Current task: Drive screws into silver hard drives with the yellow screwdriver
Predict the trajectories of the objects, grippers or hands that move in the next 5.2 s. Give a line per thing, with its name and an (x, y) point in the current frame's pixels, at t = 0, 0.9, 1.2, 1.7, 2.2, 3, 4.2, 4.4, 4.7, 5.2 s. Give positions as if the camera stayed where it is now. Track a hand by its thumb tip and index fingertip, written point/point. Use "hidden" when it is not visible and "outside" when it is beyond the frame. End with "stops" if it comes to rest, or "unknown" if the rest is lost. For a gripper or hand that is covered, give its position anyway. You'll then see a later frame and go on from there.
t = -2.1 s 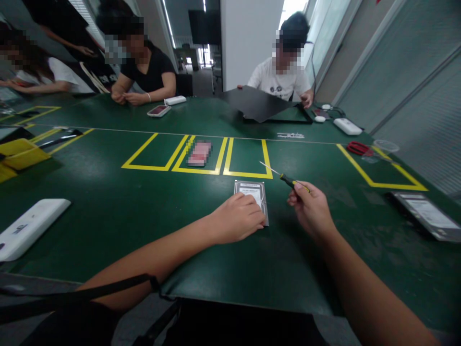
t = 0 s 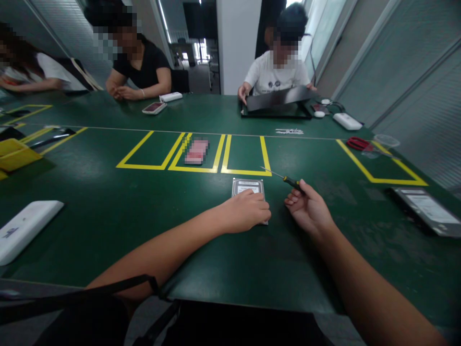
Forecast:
yellow and black screwdriver: (290, 182) (289, 182) (288, 182) (288, 182) (288, 182) (311, 186) (294, 205) stops
left hand: (265, 220)/(262, 219) (269, 220)/(264, 221) (269, 220)/(264, 221) (269, 223)/(263, 224) (267, 223)/(264, 223) (260, 224)/(260, 224) stops
right hand: (299, 179)/(300, 188) (299, 180)/(299, 189) (298, 180)/(299, 189) (298, 180)/(299, 190) (298, 180)/(299, 189) (331, 176)/(323, 179) (287, 202)/(292, 197) (287, 202)/(291, 197) (284, 206)/(290, 200) (281, 205)/(289, 194)

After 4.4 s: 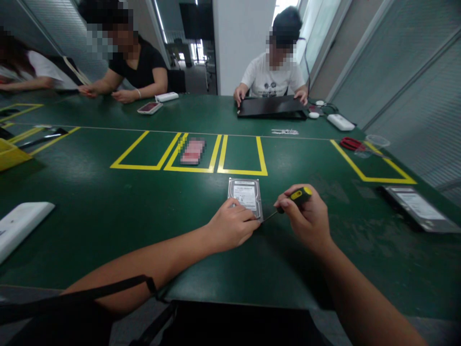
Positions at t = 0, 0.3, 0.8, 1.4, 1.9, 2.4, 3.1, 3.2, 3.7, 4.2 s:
yellow and black screwdriver: (288, 203) (289, 204) (288, 206) (284, 207) (290, 208) (305, 198) (294, 205) stops
left hand: (253, 225)/(258, 225) (254, 225)/(258, 224) (256, 224)/(260, 223) (256, 224)/(259, 222) (256, 224)/(259, 222) (264, 224)/(263, 223) (271, 225)/(265, 225) (272, 225)/(266, 225) (267, 228)/(263, 227) (266, 228)/(261, 229)
right hand: (281, 200)/(285, 196) (278, 204)/(284, 199) (275, 204)/(283, 193) (284, 210)/(293, 193) (299, 204)/(295, 187) (305, 196)/(309, 183) (292, 202)/(297, 187) (293, 201)/(298, 187) (297, 200)/(304, 185) (297, 201)/(302, 186)

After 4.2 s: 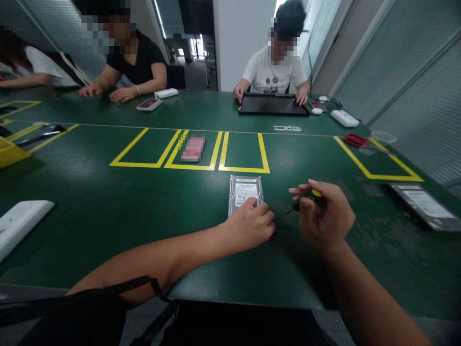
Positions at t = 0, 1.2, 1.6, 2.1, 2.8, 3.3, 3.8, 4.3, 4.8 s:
left hand: (269, 226)/(264, 227) (264, 231)/(265, 227) (266, 233)/(268, 226) (273, 256)/(268, 226) (259, 216)/(265, 212) (262, 222)/(265, 222) (266, 220)/(262, 220) (267, 213)/(265, 211) (266, 214)/(264, 214)
right hand: (301, 199)/(308, 184) (299, 200)/(304, 184) (298, 200)/(303, 185) (298, 200)/(302, 185) (297, 201)/(303, 185) (295, 202)/(300, 187) (294, 202)/(299, 188) stops

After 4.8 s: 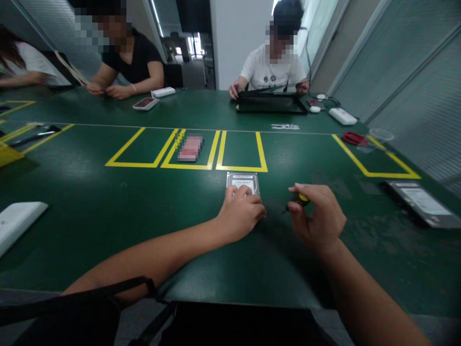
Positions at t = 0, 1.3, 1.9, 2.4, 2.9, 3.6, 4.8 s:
yellow and black screwdriver: (294, 203) (293, 203) (291, 205) (290, 203) (290, 203) (288, 203) (282, 203)
left hand: (264, 214)/(262, 213) (256, 216)/(257, 209) (255, 217)/(257, 211) (255, 218)/(258, 212) (255, 217)/(256, 212) (256, 218)/(257, 212) (257, 220)/(258, 218)
right hand: (290, 202)/(294, 188) (291, 201)/(296, 186) (303, 199)/(309, 182) (299, 197)/(306, 182) (298, 197)/(304, 183) (294, 201)/(297, 185) (288, 201)/(291, 191)

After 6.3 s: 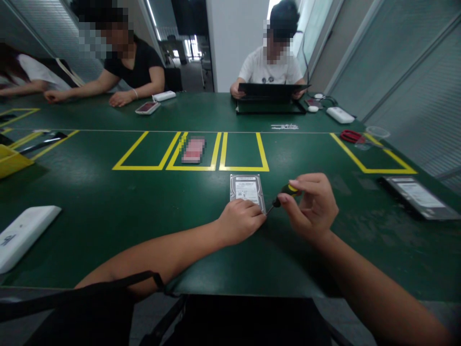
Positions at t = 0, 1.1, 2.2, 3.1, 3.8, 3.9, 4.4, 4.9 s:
right hand: (281, 196)/(291, 184) (288, 197)/(295, 188) (289, 195)/(294, 184) (298, 191)/(294, 178) (285, 194)/(290, 182) stops

